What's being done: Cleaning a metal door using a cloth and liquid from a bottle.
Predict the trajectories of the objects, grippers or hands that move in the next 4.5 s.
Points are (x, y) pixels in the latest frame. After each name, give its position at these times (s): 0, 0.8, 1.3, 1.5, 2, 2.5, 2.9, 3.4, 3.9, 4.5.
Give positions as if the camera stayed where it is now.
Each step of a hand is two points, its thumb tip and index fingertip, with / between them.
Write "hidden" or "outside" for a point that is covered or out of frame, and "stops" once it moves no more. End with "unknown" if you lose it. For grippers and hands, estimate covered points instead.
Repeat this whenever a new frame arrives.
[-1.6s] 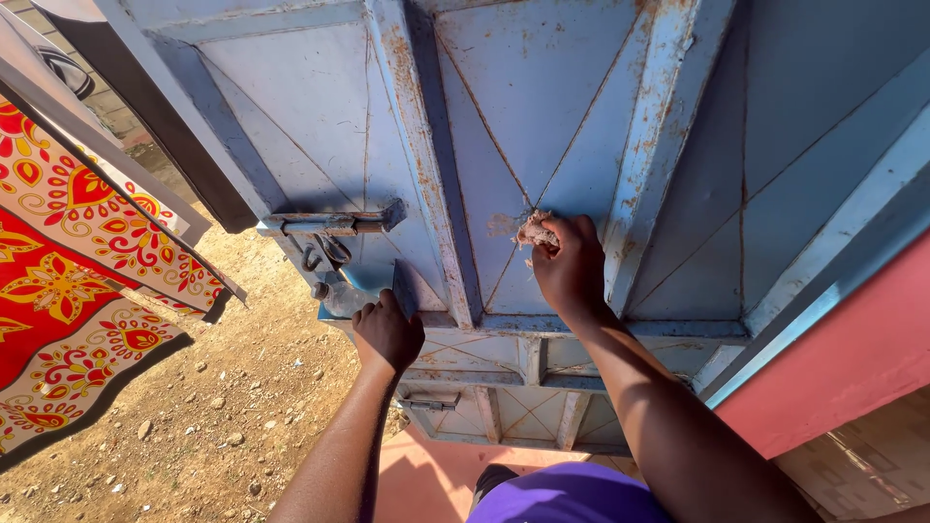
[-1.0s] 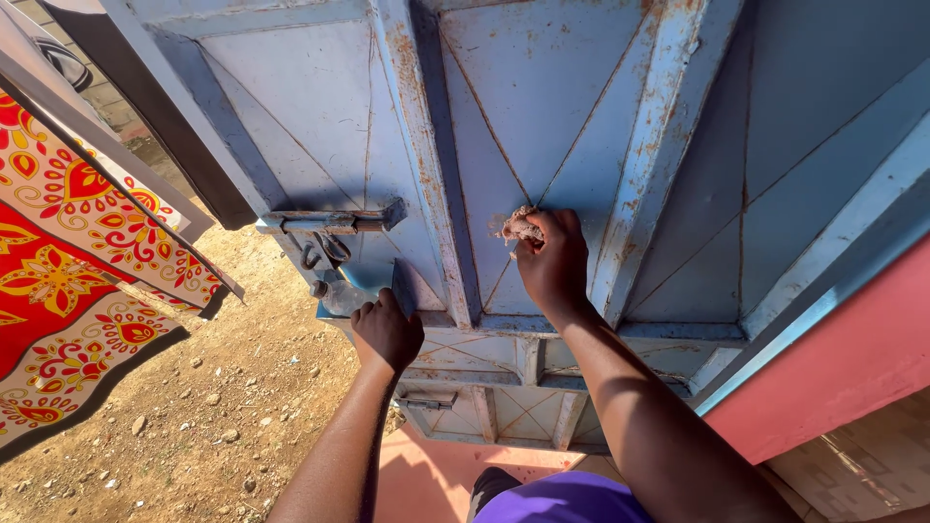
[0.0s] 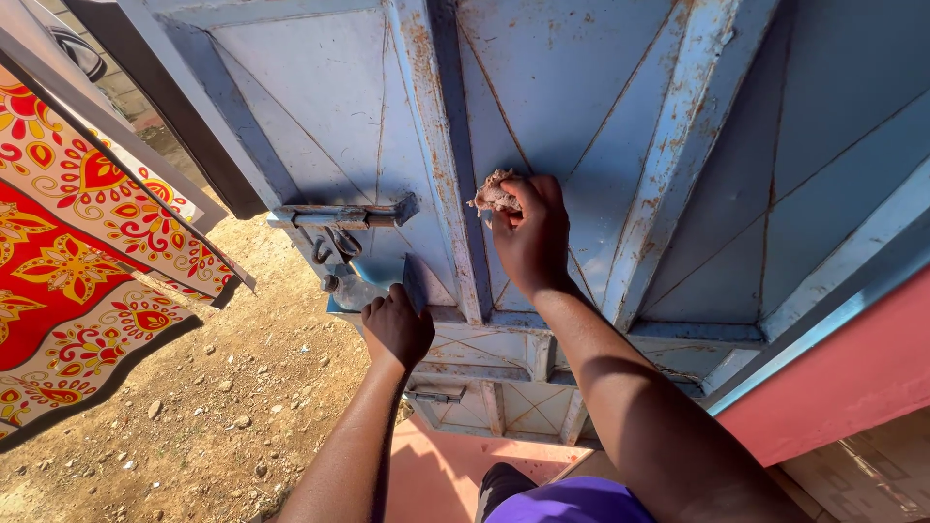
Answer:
crumpled pinkish-brown cloth: (497, 196) (516, 241) (506, 231) (503, 249) (514, 240) (518, 261) (521, 255) (523, 237) (523, 252) (523, 248)
right hand: (499, 212)/(502, 184) (523, 253)/(522, 230) (507, 247)/(509, 222) (507, 261)/(508, 239) (515, 253)/(520, 229) (519, 268)/(521, 248) (522, 264)/(527, 245) (522, 249)/(529, 227) (525, 260)/(530, 245) (520, 260)/(530, 241)

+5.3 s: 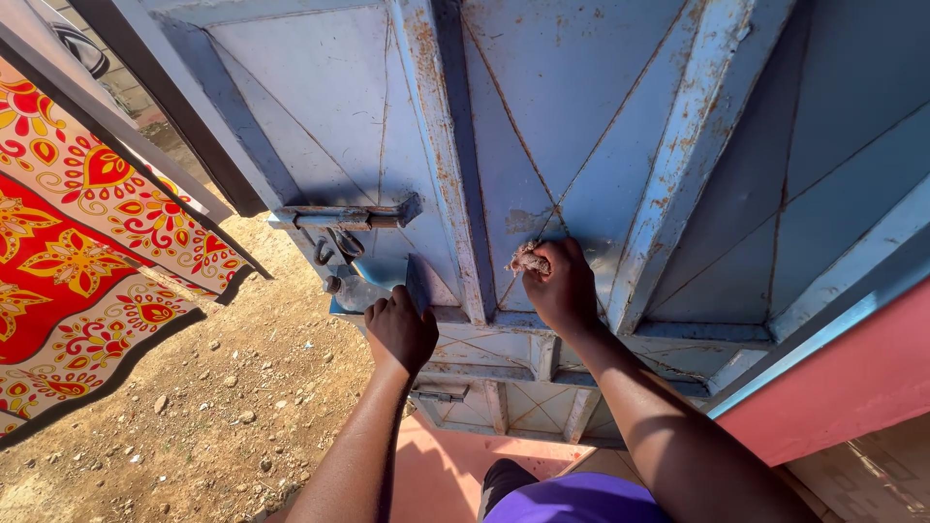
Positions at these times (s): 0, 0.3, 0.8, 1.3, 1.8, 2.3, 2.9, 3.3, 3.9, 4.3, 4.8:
crumpled pinkish-brown cloth: (529, 260) (536, 239) (532, 266) (530, 246) (525, 227) (530, 206) (527, 216) (499, 254) (494, 231) (498, 203) (497, 232)
right hand: (527, 269)/(536, 253) (534, 252)/(542, 229) (535, 275)/(538, 257) (535, 258)/(536, 238) (529, 237)/(533, 216) (527, 219)/(539, 191) (527, 229)/(537, 201) (505, 263)/(504, 246) (501, 244)/(499, 219) (506, 217)/(504, 189) (500, 241)/(506, 218)

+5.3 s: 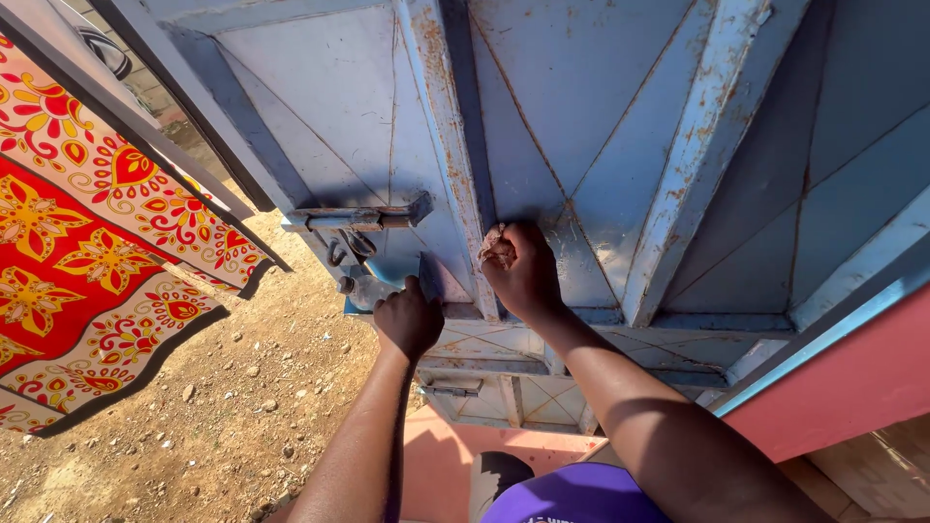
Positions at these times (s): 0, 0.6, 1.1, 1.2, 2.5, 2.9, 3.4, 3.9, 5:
crumpled pinkish-brown cloth: (496, 245) (496, 241) (484, 228) (489, 250) (492, 273) (481, 254) (493, 269) (497, 247) (496, 250)
right hand: (490, 258)/(502, 245) (491, 251)/(498, 231) (480, 240)/(489, 217) (483, 263)/(493, 249) (492, 283)/(496, 270) (479, 267)/(486, 257) (489, 276)/(499, 266) (498, 250)/(506, 208) (476, 259)/(500, 224)

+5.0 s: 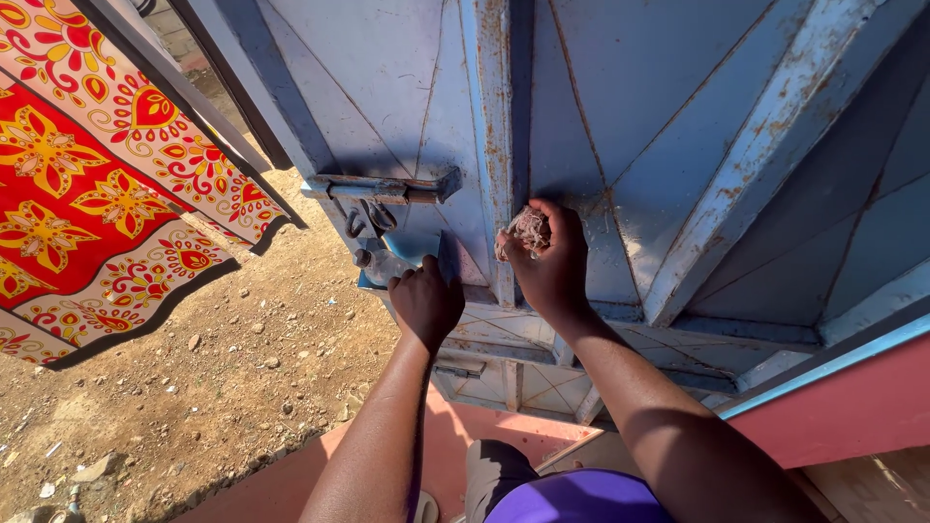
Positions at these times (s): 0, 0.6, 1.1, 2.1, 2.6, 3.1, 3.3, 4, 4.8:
crumpled pinkish-brown cloth: (525, 231) (520, 232) (515, 247) (513, 223) (514, 233) (514, 242) (518, 244) (520, 235) (510, 248)
right hand: (502, 238)/(532, 202) (519, 238)/(530, 204) (515, 250)/(525, 222) (514, 221)/(529, 193) (511, 238)/(528, 218) (514, 246)/(528, 225) (517, 245)/(530, 223) (519, 231)/(529, 213) (509, 249)/(524, 235)

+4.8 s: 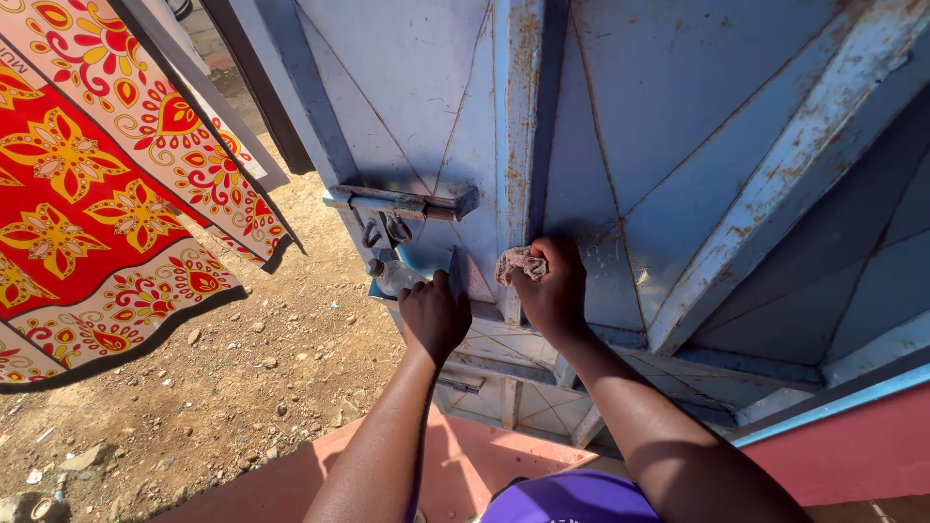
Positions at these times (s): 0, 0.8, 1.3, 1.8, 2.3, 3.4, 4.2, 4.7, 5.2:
crumpled pinkish-brown cloth: (520, 266) (515, 269) (526, 261) (516, 265) (521, 261) (587, 235) (576, 242) (556, 265) (563, 247)
left hand: (464, 298)/(443, 287) (507, 300)/(498, 274) (525, 276)/(532, 263) (513, 267)/(513, 257) (514, 272)/(514, 255) (468, 297)/(446, 282) stops
right hand: (520, 267)/(535, 254) (514, 274)/(524, 257) (522, 263)/(533, 249) (530, 263)/(527, 254) (541, 246)/(527, 245) (581, 246)/(596, 236) (580, 252)/(587, 235) (559, 272)/(566, 257) (562, 255)/(574, 242)

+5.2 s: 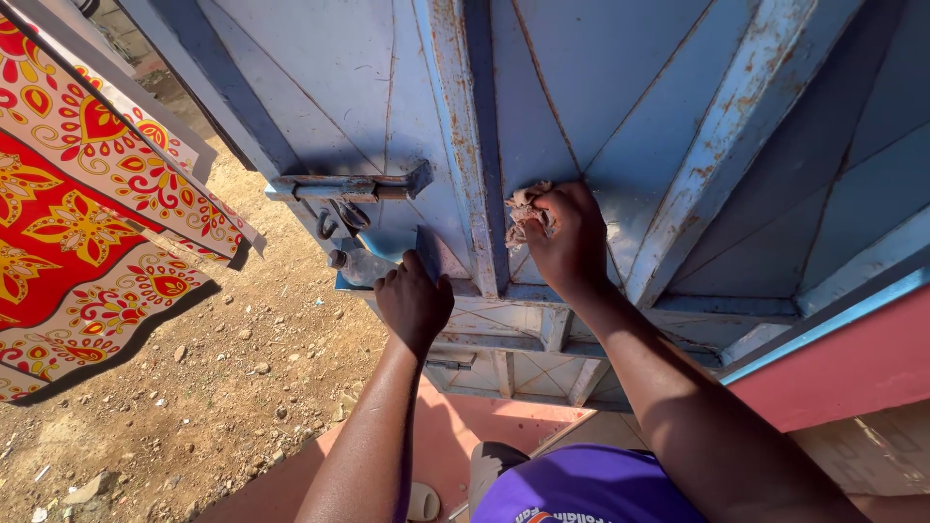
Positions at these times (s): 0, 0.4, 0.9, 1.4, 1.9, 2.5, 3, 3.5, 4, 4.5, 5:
crumpled pinkish-brown cloth: (529, 212) (545, 178) (548, 208) (572, 207) (605, 178) (616, 170) (594, 188) (581, 203) (579, 201) (578, 197) (573, 211)
right hand: (528, 222)/(539, 206) (552, 188)/(566, 167) (549, 215)/(564, 200) (572, 212)/(588, 207) (603, 184)/(624, 176) (608, 177)/(636, 171) (594, 195)/(613, 185) (581, 209)/(600, 199) (579, 206)/(598, 198) (581, 201)/(599, 193) (574, 217)/(591, 209)

